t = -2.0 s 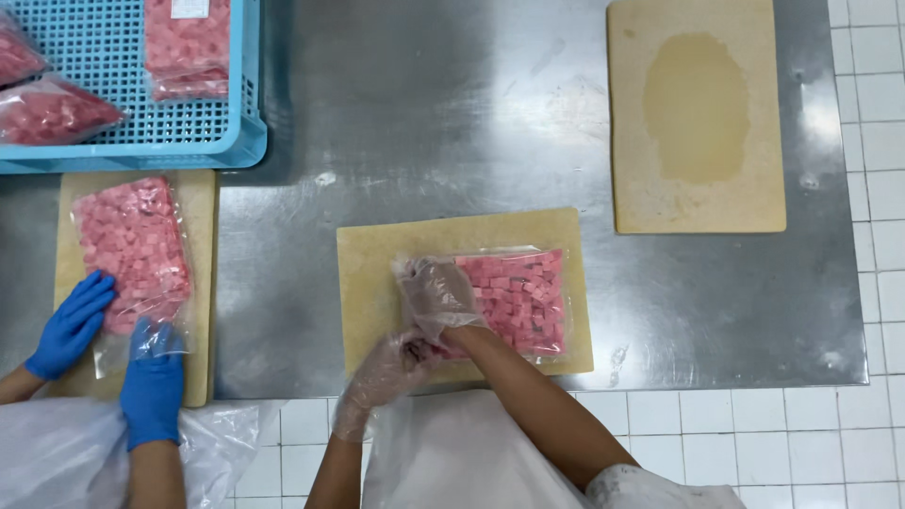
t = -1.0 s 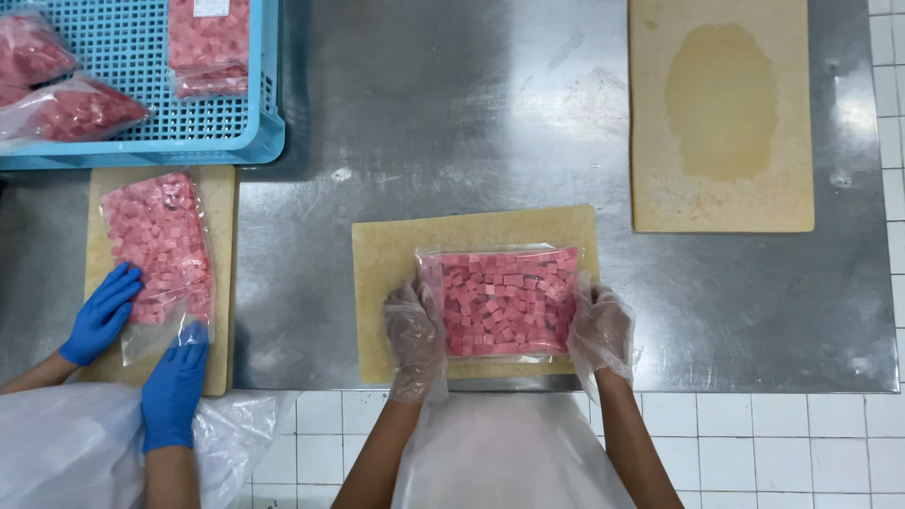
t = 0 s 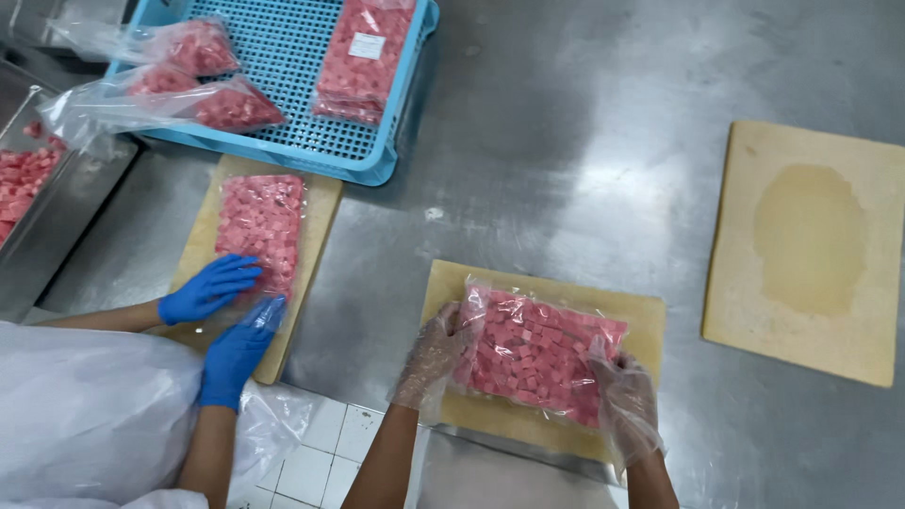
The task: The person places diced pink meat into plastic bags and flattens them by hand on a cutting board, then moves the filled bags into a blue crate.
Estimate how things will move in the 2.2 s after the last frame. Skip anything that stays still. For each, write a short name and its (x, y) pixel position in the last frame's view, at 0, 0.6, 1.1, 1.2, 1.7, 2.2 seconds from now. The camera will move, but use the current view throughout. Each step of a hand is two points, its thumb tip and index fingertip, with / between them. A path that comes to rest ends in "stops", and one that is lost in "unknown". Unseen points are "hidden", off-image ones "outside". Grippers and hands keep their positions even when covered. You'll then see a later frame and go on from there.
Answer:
flat clear bag of diced pink meat: (537, 353) (340, 127) (372, 51) (375, 53) (373, 46) (372, 56)
left hand: (481, 322)/(476, 307) (330, 59)/(337, 46) outside (394, 3)/outside (335, 51)/(326, 62) (286, 57)/(271, 56)
right hand: (586, 353)/(587, 356) (370, 178)/(367, 183) (342, 104)/(333, 114) (351, 107)/(348, 112) outside (397, 22)/(405, 1)

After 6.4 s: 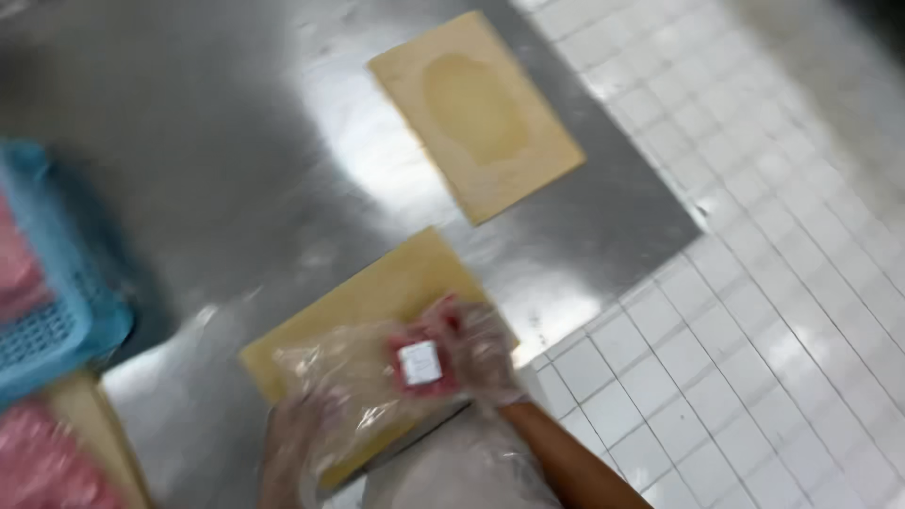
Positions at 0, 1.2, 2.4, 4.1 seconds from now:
labeled clear bag of diced pink meat: (403, 368) outside outside outside
left hand: (326, 393)/(332, 391) outside outside outside
right hand: (424, 318)/(429, 336) outside outside outside

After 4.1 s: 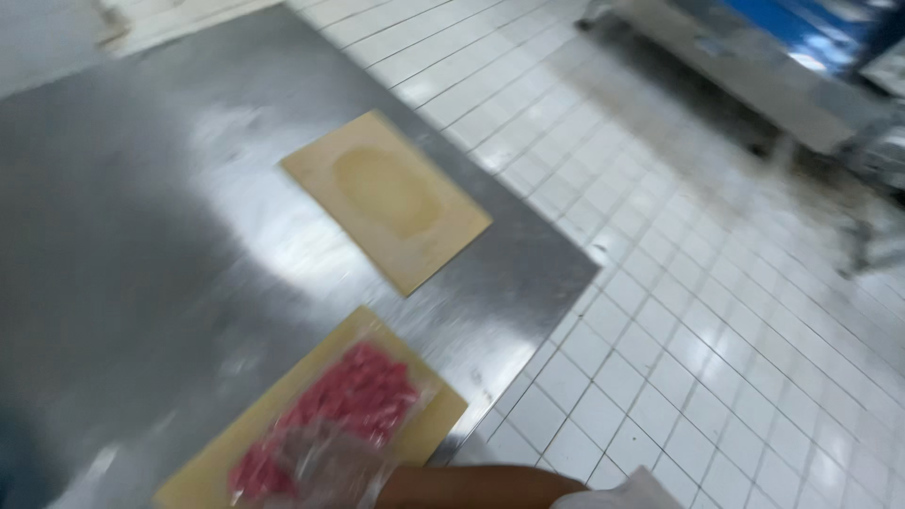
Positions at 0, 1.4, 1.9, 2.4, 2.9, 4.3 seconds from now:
labeled clear bag of diced pink meat: (332, 421) (314, 446) (315, 446) (326, 445) (312, 464) (323, 452)
left hand: (289, 490)/(305, 493) (254, 488)/(257, 496) outside outside outside (233, 508)/outside
right hand: (292, 461)/(306, 469) (310, 421)/(314, 406) (386, 400)/(401, 408) (420, 402)/(431, 401) (304, 460)/(321, 393) outside/(265, 458)

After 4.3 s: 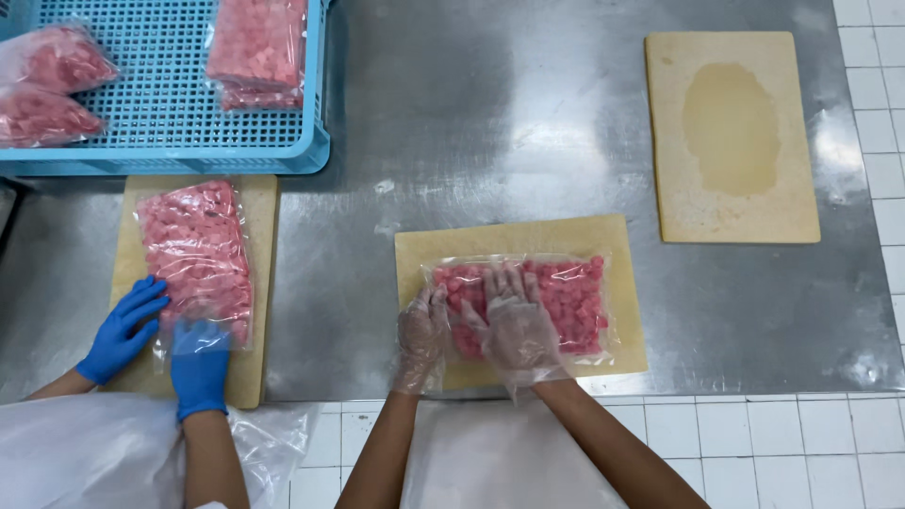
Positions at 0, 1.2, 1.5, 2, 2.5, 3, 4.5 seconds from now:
left hand: (440, 287)/(441, 297) (439, 284)/(441, 288) (439, 281)/(442, 285) (438, 288)/(442, 287) (439, 288)/(441, 289) (438, 292)/(441, 294) (428, 270)/(421, 261)
right hand: (459, 323)/(483, 273) (465, 376)/(481, 315) (475, 356)/(458, 321) (503, 386)/(525, 314) (532, 365)/(580, 314) (539, 347)/(595, 303) (461, 326)/(460, 280)

